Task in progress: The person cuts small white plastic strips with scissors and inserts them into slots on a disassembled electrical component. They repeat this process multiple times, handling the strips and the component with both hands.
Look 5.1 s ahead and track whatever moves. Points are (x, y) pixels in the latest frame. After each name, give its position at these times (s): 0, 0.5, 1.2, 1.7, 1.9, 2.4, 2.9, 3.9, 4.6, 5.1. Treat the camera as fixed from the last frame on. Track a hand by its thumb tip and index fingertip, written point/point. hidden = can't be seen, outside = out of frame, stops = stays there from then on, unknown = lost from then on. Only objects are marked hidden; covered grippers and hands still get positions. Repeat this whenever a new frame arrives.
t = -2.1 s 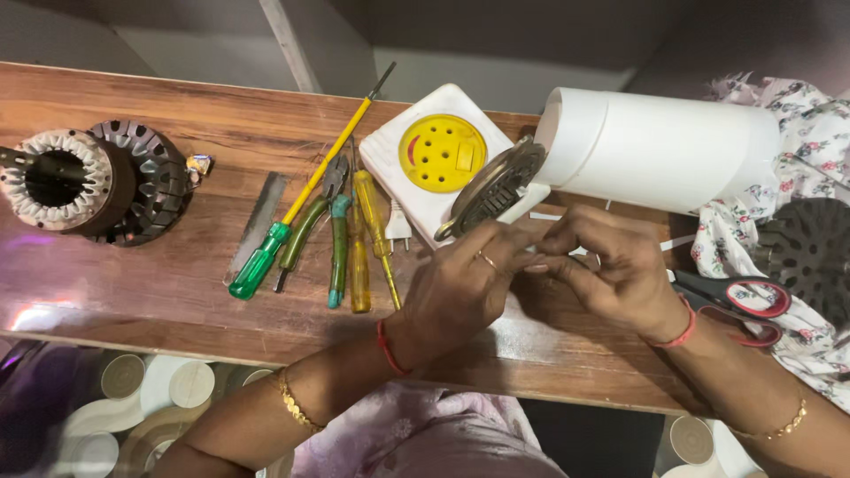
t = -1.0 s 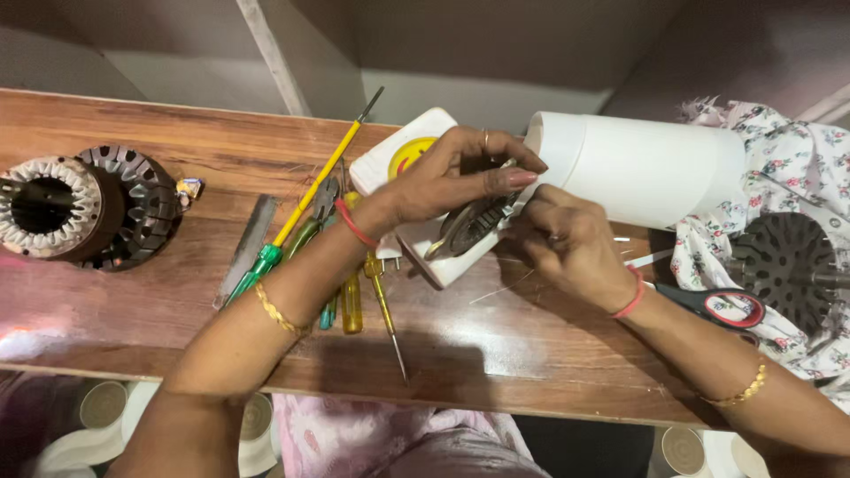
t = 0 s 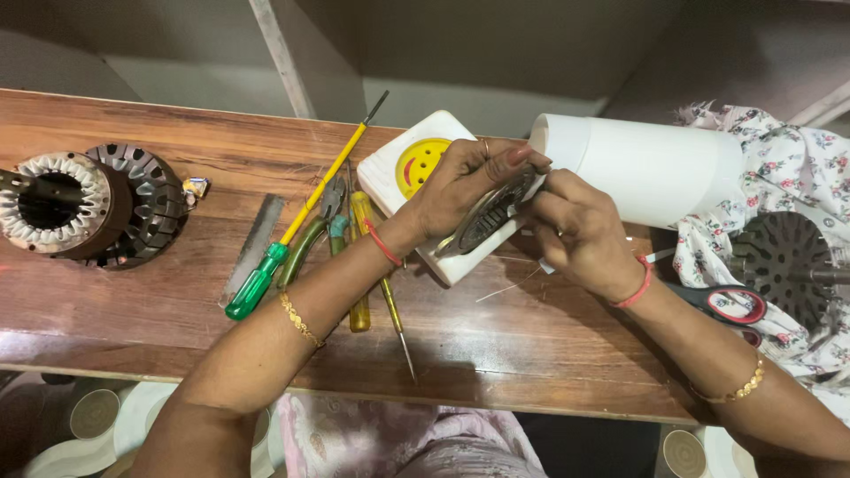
left hand: (517, 156)/(544, 172) (517, 158)/(543, 172) (520, 156)/(542, 175) (520, 158)/(540, 171) (520, 157)/(541, 172) (519, 158)/(541, 171) (518, 160)/(541, 174) (527, 160)/(533, 157) (500, 160)/(512, 166) (491, 192)/(508, 176)
right hand: (536, 224)/(524, 213) (553, 222)/(539, 208) (530, 215)/(534, 205) (531, 216)/(531, 206) (533, 217)/(534, 208) (525, 234)/(515, 201) (528, 219)/(521, 206) (530, 195)/(541, 165) (525, 206)/(527, 157) (531, 195)/(532, 161)

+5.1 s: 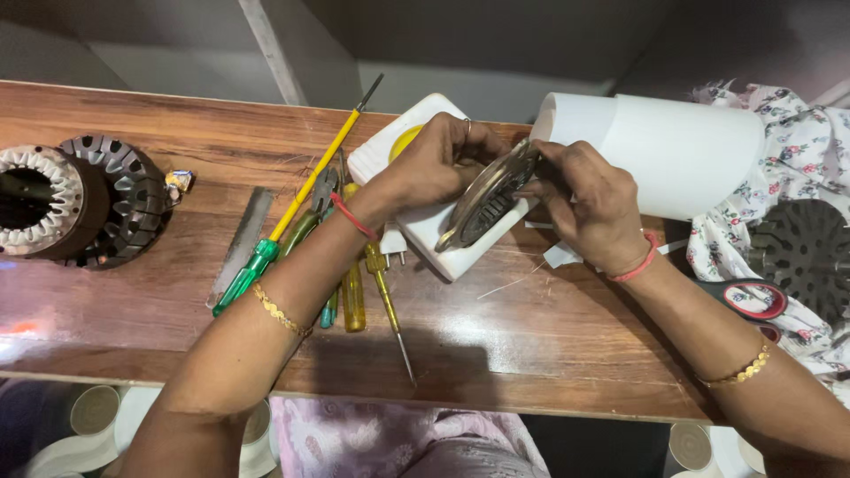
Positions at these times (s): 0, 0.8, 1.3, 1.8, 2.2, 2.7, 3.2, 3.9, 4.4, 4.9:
left hand: (492, 179)/(511, 161) (490, 177)/(505, 169) (493, 176)/(500, 166) (492, 177)/(499, 166) (497, 178)/(503, 167) (490, 175)/(502, 168) (488, 176)/(500, 166) (486, 182)/(511, 150) (506, 184)/(517, 105) (504, 173)/(530, 109)
right hand: (535, 181)/(537, 145) (542, 181)/(536, 144) (548, 182)/(544, 143) (537, 199)/(538, 184) (531, 204)/(537, 184) (529, 193)/(543, 185) (532, 187)/(540, 155) (534, 205)/(555, 184) (538, 204)/(553, 190) (536, 207)/(551, 191)

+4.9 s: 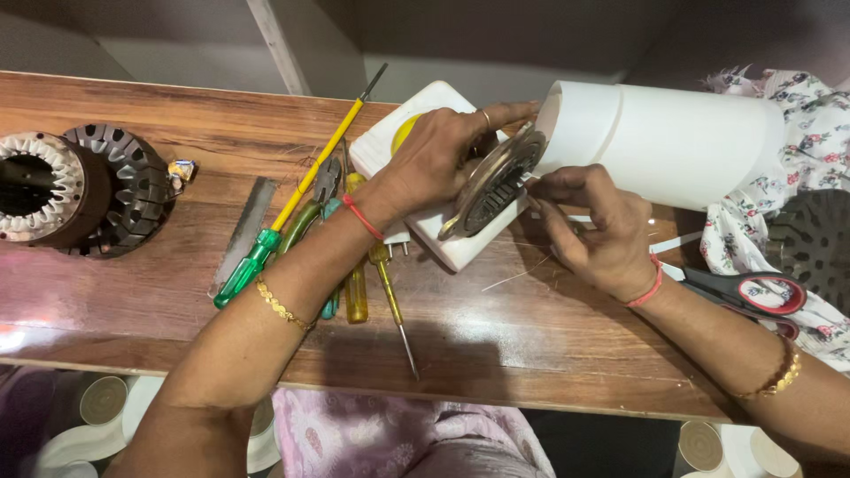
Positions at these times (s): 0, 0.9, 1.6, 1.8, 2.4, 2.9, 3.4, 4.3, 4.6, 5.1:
left hand: (510, 167)/(537, 100) (508, 172)/(520, 144) (508, 177)/(525, 149) (505, 179)/(522, 140) (515, 169)/(535, 122) (515, 179)/(531, 126) (513, 171)/(527, 136) (506, 183)/(527, 144) (504, 181)/(523, 147) (496, 174)/(506, 158)
right hand: (543, 202)/(558, 185) (542, 194)/(546, 172) (527, 188)/(550, 150) (527, 187)/(544, 151) (533, 186)/(545, 156) (531, 188)/(551, 147) (530, 211)/(542, 205) (527, 195)/(538, 194) (527, 192)/(538, 192) (529, 188)/(543, 197)

